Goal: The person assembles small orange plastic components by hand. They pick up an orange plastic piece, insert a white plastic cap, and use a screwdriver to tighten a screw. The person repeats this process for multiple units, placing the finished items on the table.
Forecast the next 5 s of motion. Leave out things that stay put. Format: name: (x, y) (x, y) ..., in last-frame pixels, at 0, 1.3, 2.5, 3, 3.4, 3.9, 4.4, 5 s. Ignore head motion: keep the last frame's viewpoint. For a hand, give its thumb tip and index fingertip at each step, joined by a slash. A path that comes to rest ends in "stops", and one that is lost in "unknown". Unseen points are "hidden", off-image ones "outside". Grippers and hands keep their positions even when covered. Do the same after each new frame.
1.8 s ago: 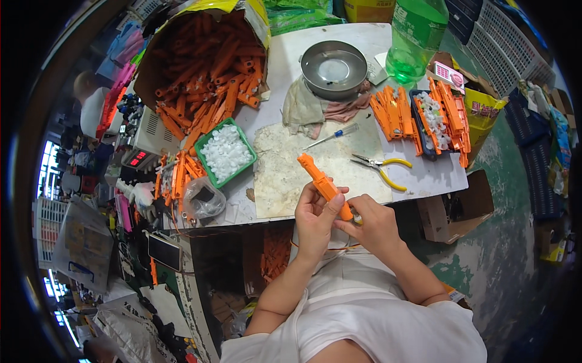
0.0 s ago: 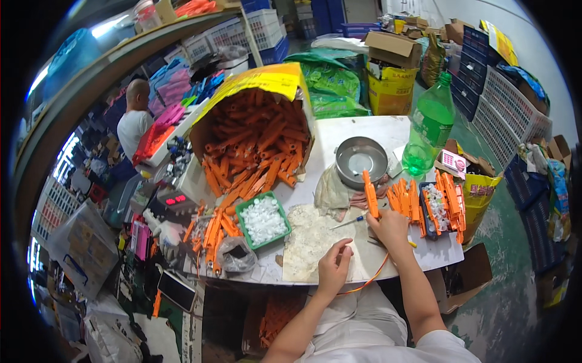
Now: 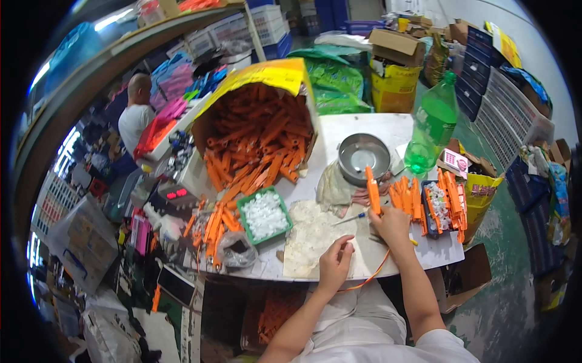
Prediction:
orange plastic housing with inner mechanism: (373, 191) (358, 220) (328, 256) (342, 263) (344, 270) (338, 277) (335, 271) (338, 271)
small screwdriver with blue and clear handle: (356, 217) (356, 217) (356, 217) (358, 219) (366, 246) (365, 255) (362, 264) (363, 264)
yellow connector with orange wire: (380, 220) hidden (401, 299) hidden hidden hidden hidden hidden
left hand: (350, 247)/(351, 239) (334, 211)/(356, 207) (336, 261)/(332, 245) (346, 268)/(350, 252) (349, 276)/(349, 255) (343, 287)/(347, 264) (340, 280)/(342, 260) (342, 280)/(343, 257)
right hand: (371, 210)/(380, 214) (362, 245)/(381, 235) (395, 273)/(401, 268) (364, 222)/(367, 213) (379, 255)/(377, 248) (380, 265)/(374, 258) (378, 276)/(370, 266) (379, 273)/(370, 270)

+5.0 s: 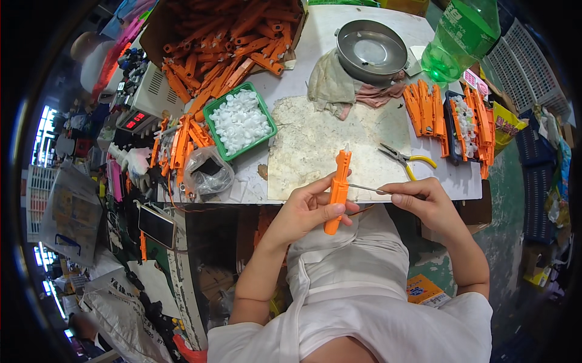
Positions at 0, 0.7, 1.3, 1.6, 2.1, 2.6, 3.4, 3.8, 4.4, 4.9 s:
orange plastic housing with inner mechanism: (338, 191) (340, 197) (339, 198) (334, 187) (340, 188) (341, 192) (316, 163) (321, 173) (329, 178) (323, 180)
small screwdriver with blue and clear handle: (378, 191) (384, 198) (379, 204) (378, 214) (379, 212) (375, 222) (355, 178) (374, 187) (377, 190) (372, 198)
left hand: (345, 206)/(344, 172) (347, 212)/(349, 179) (345, 214)/(349, 183) (337, 195)/(340, 166) (344, 198)/(346, 167) (341, 197)/(350, 175) (320, 178)/(314, 149) (320, 187)/(320, 160) (321, 190)/(323, 165) (316, 190)/(320, 168)
right hand: (392, 200)/(381, 192) (392, 208)/(384, 205) (389, 215)/(384, 205) (387, 223)/(381, 211) (388, 219)/(382, 213) (400, 232)/(383, 218) (353, 183)/(353, 175) (384, 191)/(380, 172) (384, 195)/(380, 181) (381, 203)/(376, 188)

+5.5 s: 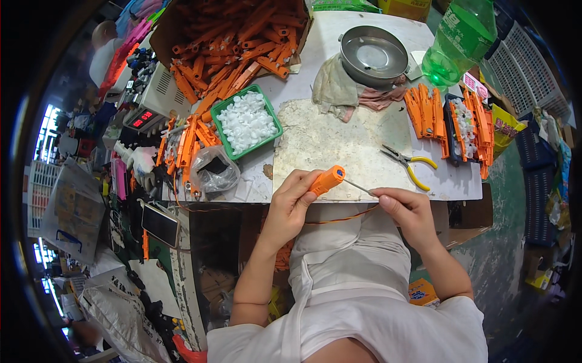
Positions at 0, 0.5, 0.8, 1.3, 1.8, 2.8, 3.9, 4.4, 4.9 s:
orange plastic housing with inner mechanism: (326, 181) (326, 189) (331, 192) (331, 191) (328, 189) (337, 193) (331, 166) stops
orange plastic cover half: hidden hidden hidden hidden hidden hidden (332, 163) (346, 133) (348, 135)
small screwdriver with blue and clear handle: (369, 192) (362, 198) (368, 200) (365, 199) (368, 214) (375, 218) (386, 125) stops
left hand: (316, 192)/(322, 172) (333, 197)/(329, 169) (337, 201)/(333, 173) (340, 198)/(333, 173) (336, 193)/(330, 171) (345, 198)/(341, 177) (295, 174)/(273, 151) (339, 191)/(335, 184) (335, 189)/(332, 185)
right hand: (379, 204)/(372, 192) (375, 207)/(366, 195) (377, 205)/(368, 200) (379, 216)/(371, 198) (374, 221)/(367, 213) (378, 222)/(370, 220) (347, 171)/(344, 153) (357, 147)/(358, 134) (350, 189)/(351, 182)

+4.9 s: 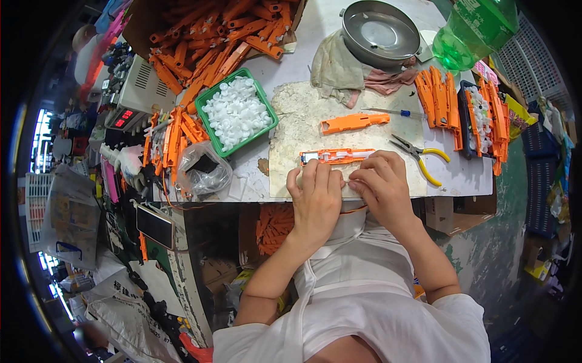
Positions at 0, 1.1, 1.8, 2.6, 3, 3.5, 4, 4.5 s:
left hand: (339, 182)/(336, 178) (336, 187)/(335, 181) (317, 184)/(314, 173) (330, 175)/(331, 162) (324, 176)/(330, 165) (324, 176)/(330, 165) (320, 178)/(331, 167) (321, 179)/(332, 168)
right hand: (356, 184)/(358, 176) (355, 180)/(356, 174) (357, 179)/(359, 173) (344, 144)/(332, 136) (342, 148)/(324, 137) (343, 146)/(322, 134) (342, 151)/(321, 140) (348, 152)/(327, 144)

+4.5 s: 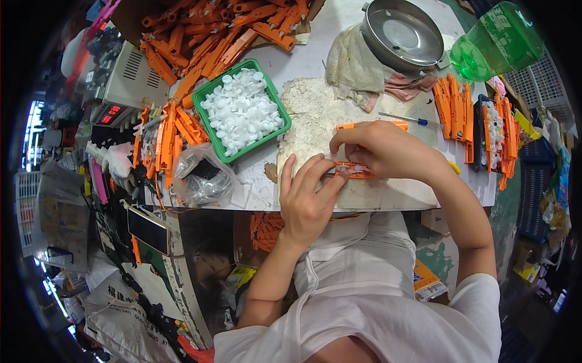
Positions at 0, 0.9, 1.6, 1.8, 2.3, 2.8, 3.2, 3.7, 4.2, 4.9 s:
orange plastic housing with inner mechanism: (350, 170) (351, 181) (349, 177) (349, 177) (346, 176) (350, 179) (357, 180) (367, 184) (367, 190) (367, 190)
small white plastic cap: hidden hidden hidden hidden hidden hidden (352, 176) (349, 185) (394, 200) hidden
thin white plastic pin: hidden hidden hidden hidden hidden hidden hidden hidden (397, 209) (492, 215)
left hand: (330, 186)/(344, 175) (331, 192)/(342, 185) (335, 188)/(343, 180) (332, 187)/(344, 178) (332, 186)/(345, 177) (333, 185)/(334, 169) (340, 175)/(342, 168) (340, 183)/(343, 177) (380, 208)/(388, 204) (497, 133)/(498, 127)
right hand: (361, 159)/(340, 150) (362, 175)/(347, 163) (360, 188)/(359, 171) (361, 186)/(358, 172) (361, 190)/(358, 172) (352, 189)/(352, 166) (350, 188)/(352, 166) (351, 195)/(361, 171) (403, 205)/(397, 203) (498, 214)/(496, 212)

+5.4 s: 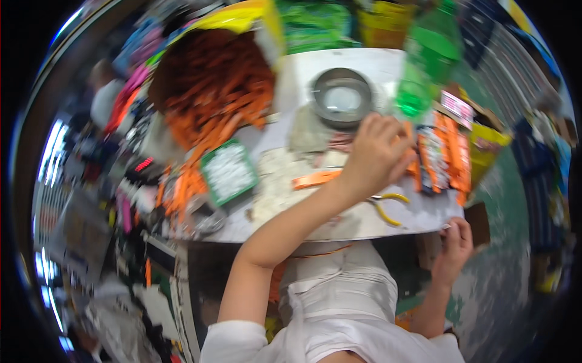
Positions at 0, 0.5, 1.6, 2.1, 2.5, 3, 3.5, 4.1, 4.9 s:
small white plastic cap: hidden hidden (324, 246) (323, 248) (319, 248) (318, 243) (312, 237) (305, 214) (308, 215)
thin white plastic pin: (447, 227) (404, 223) (324, 238) hidden hidden hidden hidden hidden hidden
left hand: (407, 157)/(406, 148) (212, 185)/(208, 182) (316, 246)/(325, 244) (315, 247)/(327, 243) (310, 246)/(323, 245) (306, 245)/(321, 242) (302, 244)/(308, 243) (306, 235)/(299, 220) (308, 233)/(304, 218)
right hand: (450, 225)/(449, 222) (412, 214)/(410, 216) (330, 237)/(330, 233) (326, 243)/(327, 238) (321, 248)/(322, 242) (317, 250)/(320, 241) (316, 237)/(317, 230) (312, 215)/(309, 207) (321, 185)/(318, 172)

